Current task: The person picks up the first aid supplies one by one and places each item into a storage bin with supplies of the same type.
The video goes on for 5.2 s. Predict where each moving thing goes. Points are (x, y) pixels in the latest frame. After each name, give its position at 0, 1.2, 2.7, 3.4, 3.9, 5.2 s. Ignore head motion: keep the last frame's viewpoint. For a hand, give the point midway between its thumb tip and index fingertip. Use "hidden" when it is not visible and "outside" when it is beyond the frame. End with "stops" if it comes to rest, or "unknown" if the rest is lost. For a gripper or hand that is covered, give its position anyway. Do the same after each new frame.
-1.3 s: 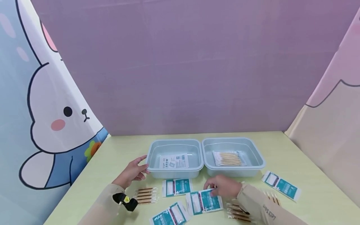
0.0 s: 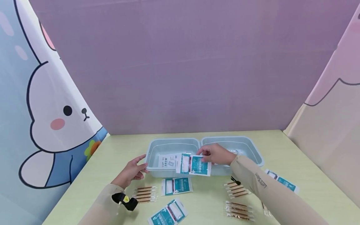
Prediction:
teal and white bandage packet: (193, 164) (175, 153) (182, 164) stops
right hand: (197, 159) (179, 148) (167, 170) (166, 212) (171, 214) (170, 206)

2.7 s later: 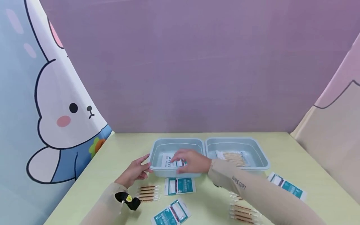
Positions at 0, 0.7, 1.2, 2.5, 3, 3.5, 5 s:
teal and white bandage packet: (171, 215) (171, 215) (172, 213) (176, 211) (176, 204) (176, 191) (184, 153)
right hand: (171, 169) (169, 210) (174, 212) (174, 205) (173, 194) (174, 183) (185, 147)

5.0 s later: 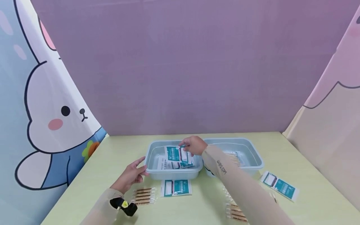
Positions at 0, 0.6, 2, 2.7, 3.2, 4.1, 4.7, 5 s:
teal and white bandage packet: (178, 154) (179, 151) (174, 164) stops
right hand: (180, 148) (179, 147) (175, 151) (171, 161) (169, 176) (177, 196) (180, 201) (183, 192)

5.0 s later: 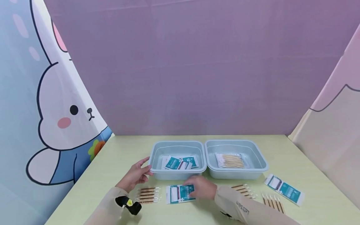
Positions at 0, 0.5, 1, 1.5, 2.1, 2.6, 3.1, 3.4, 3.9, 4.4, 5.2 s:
teal and white bandage packet: (182, 194) (182, 194) (182, 194) (185, 195) (186, 198) (185, 190) (185, 168) (182, 159) (183, 145) (180, 139) (187, 149)
right hand: (185, 192) (186, 195) (187, 197) (186, 194) (188, 192) (189, 182) (190, 160) (188, 152) (188, 139) (184, 134) (188, 142)

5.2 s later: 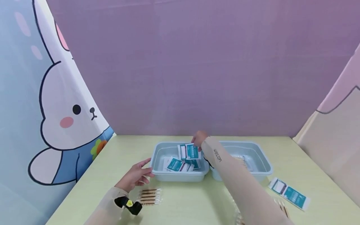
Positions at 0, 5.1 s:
teal and white bandage packet: (190, 152) (185, 163)
teal and white bandage packet: (289, 194) (290, 157)
right hand: (191, 145) (303, 158)

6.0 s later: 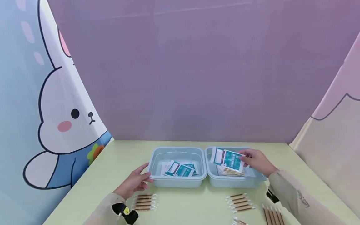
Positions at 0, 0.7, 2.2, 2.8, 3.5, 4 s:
teal and white bandage packet: (228, 159) (209, 155) (175, 154) (176, 169) stops
left hand: (147, 169) (148, 167) (149, 166) (148, 167) (145, 171) (139, 180)
right hand: (237, 157) (216, 151) (180, 147) (189, 152) (245, 155) (262, 166)

